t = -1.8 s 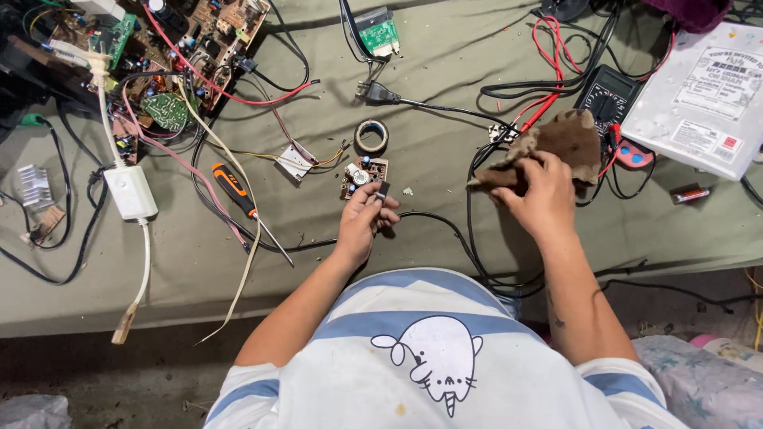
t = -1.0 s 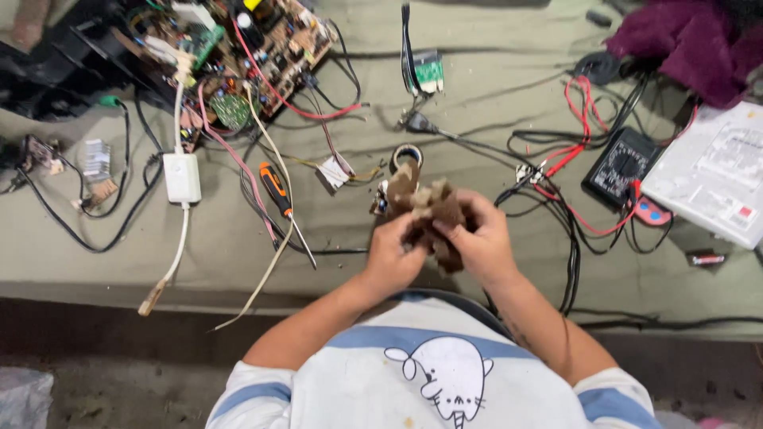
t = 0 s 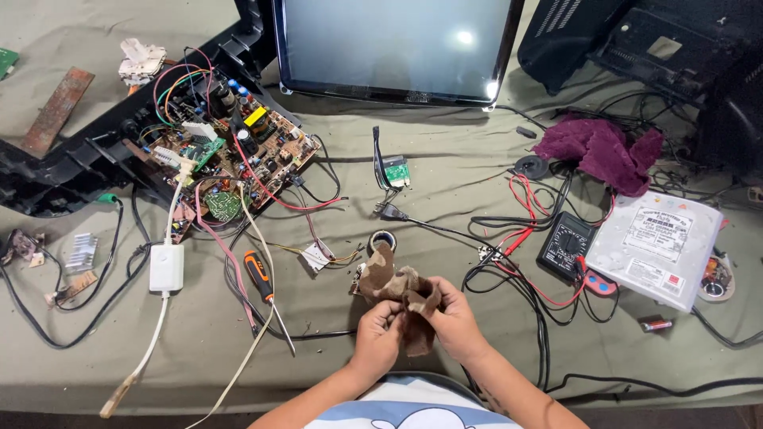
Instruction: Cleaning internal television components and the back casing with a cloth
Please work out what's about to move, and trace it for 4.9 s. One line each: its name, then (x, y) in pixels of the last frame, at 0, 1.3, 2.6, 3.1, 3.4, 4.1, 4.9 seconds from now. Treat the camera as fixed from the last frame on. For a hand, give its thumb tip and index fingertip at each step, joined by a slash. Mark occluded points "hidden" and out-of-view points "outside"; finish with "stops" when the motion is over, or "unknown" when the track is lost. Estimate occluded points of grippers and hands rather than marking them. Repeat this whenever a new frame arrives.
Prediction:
brown patterned cloth: (403, 294) (408, 293) (427, 305) (456, 256) (412, 276) (411, 292) (402, 308)
small black component: hidden hidden (321, 276) (371, 259) hidden hidden hidden
left hand: (404, 317)/(411, 315) (409, 324)/(409, 312) (316, 271)/(313, 269) (366, 265)/(372, 250) (395, 288)/(397, 279) (402, 309)/(398, 300) (388, 298)/(390, 295)
right hand: (416, 307)/(416, 290) (422, 303)/(421, 292) (449, 305)/(450, 300) (491, 250)/(468, 237) (405, 284)/(411, 278) (414, 290)/(401, 287) (404, 309)/(402, 321)

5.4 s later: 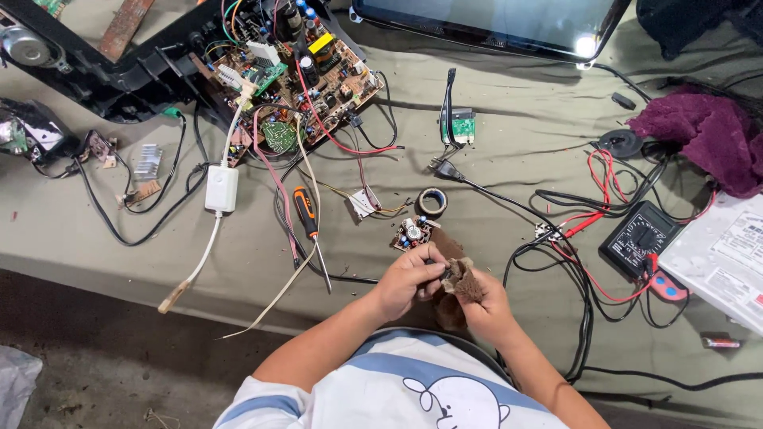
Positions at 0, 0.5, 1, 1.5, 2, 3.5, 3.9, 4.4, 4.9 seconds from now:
brown patterned cloth: (458, 281) (460, 281) (453, 265) (453, 275) (452, 285) (464, 284) stops
small black component: (439, 268) (449, 271) hidden hidden hidden hidden hidden (460, 291) (462, 295)
left hand: (441, 264)/(443, 262) (441, 265)/(443, 262) (438, 267)/(442, 264) (435, 286)/(441, 282) (448, 296)/(445, 294) (463, 296)/(440, 307) (456, 287)/(435, 305) (459, 300)/(447, 307) (462, 302)/(449, 308)
right hand: (457, 280)/(451, 293) (464, 266)/(455, 277) (465, 272)/(453, 275) (449, 278)/(456, 283) (446, 304)/(457, 310) (481, 268)/(477, 306) (467, 290)/(463, 286) (472, 292)/(471, 287) (472, 294)/(471, 281)

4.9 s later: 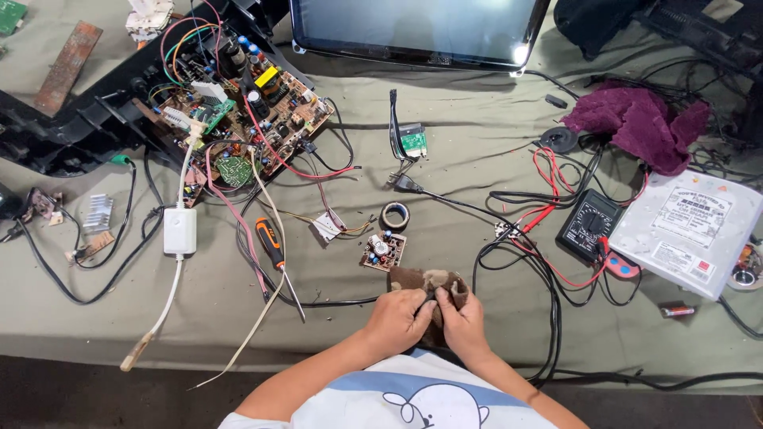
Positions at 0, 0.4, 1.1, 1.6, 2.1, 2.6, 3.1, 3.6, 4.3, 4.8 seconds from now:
brown patterned cloth: (432, 287) (432, 291) (421, 279) (424, 289) (425, 287) (424, 285) (428, 304) stops
small black component: (429, 298) (439, 307) (409, 302) (391, 300) (404, 305) (406, 306) hidden hidden (412, 303) (411, 297)
left hand: (430, 305)/(419, 312) (435, 316)/(426, 327) (411, 313)/(413, 313) (403, 305)/(400, 296) (411, 305)/(410, 300) (411, 313)/(411, 301) (412, 316)/(417, 309) (418, 313)/(421, 308) (414, 308)/(413, 303) (412, 302)/(412, 290)
right hand: (441, 295)/(439, 283) (451, 296)/(450, 291) (409, 311)/(405, 292) (425, 291)/(428, 284) (422, 303)/(422, 296) (424, 308)/(426, 297) (431, 312)/(423, 294) (431, 309)/(426, 308) (426, 297)/(421, 290) (432, 302)/(430, 288)

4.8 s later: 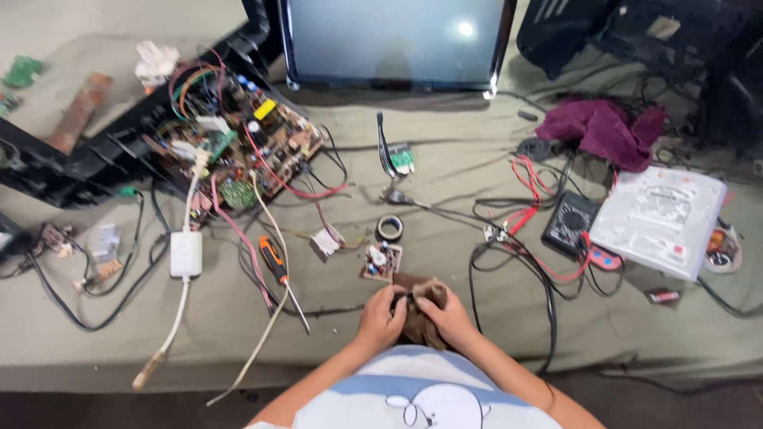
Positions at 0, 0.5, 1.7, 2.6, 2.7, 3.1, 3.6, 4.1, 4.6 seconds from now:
left hand: (403, 303)/(403, 292) (409, 310)/(412, 295) (409, 302)/(413, 304) (398, 294)/(399, 290) (399, 294)/(396, 291) (394, 293)/(395, 296) (398, 293)/(395, 300) (368, 304)/(369, 314) (394, 316)/(404, 299)
right hand: (422, 303)/(420, 291) (418, 302)/(414, 298) (432, 285)/(432, 294) (411, 288)/(407, 282) (412, 290)/(407, 280) (425, 278)/(422, 273) (409, 292)/(408, 288) (452, 319)/(438, 295) (412, 314)/(411, 296)

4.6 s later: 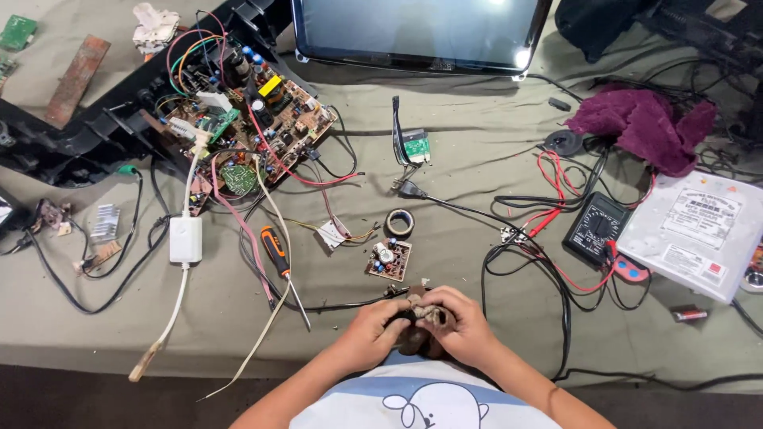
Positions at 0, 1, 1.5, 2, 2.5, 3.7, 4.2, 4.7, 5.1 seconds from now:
brown patterned cloth: (423, 322) (425, 326) (427, 333) (419, 328) (410, 330) (425, 302) (420, 309) (486, 258) (451, 260)
small black component: (405, 317) (409, 307) (410, 303) (410, 303) (417, 304) (384, 291) (354, 280) (269, 244) (269, 244)
left hand: (401, 325)/(413, 307) (399, 337)/(386, 341) (402, 311)/(403, 305) (398, 315)/(395, 308) (398, 306)/(395, 309) (392, 295)/(390, 289) (354, 283)/(354, 271) (201, 256)/(179, 246) (200, 240)/(172, 234)
right hand: (421, 325)/(421, 306) (419, 340)/(418, 330) (430, 308)/(406, 293) (423, 311)/(421, 304) (421, 317)/(413, 305) (441, 286)/(432, 266) (439, 290)/(439, 280) (520, 246)/(525, 243) (438, 316)/(438, 275)

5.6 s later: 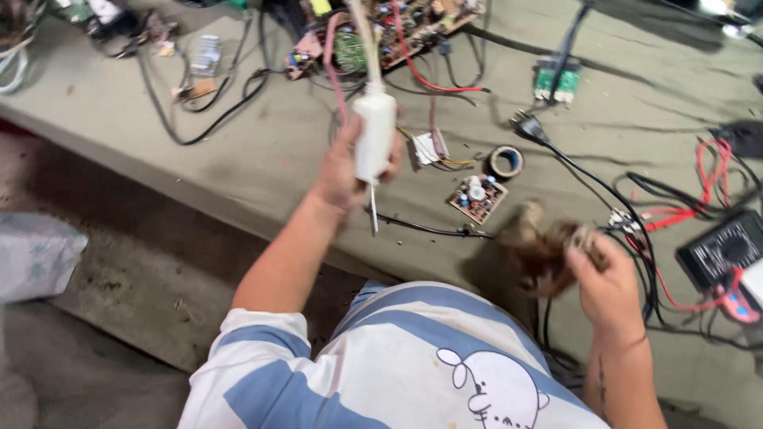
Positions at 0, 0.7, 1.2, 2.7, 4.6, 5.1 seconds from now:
brown patterned cloth: (546, 250) (543, 221) (539, 229) (551, 252) hidden hidden
white adapter box with cord and plug: (374, 137) (524, 221) (535, 242) (546, 263) hidden (324, 142)
left hand: (357, 116)/(398, 111) (522, 233)/(548, 204) (530, 238)/(541, 219) (556, 275)/(563, 240) unknown
right hand: (573, 255)/(567, 245) (524, 250)/(541, 216) (537, 258)/(580, 216) (572, 254)/(566, 247) unknown

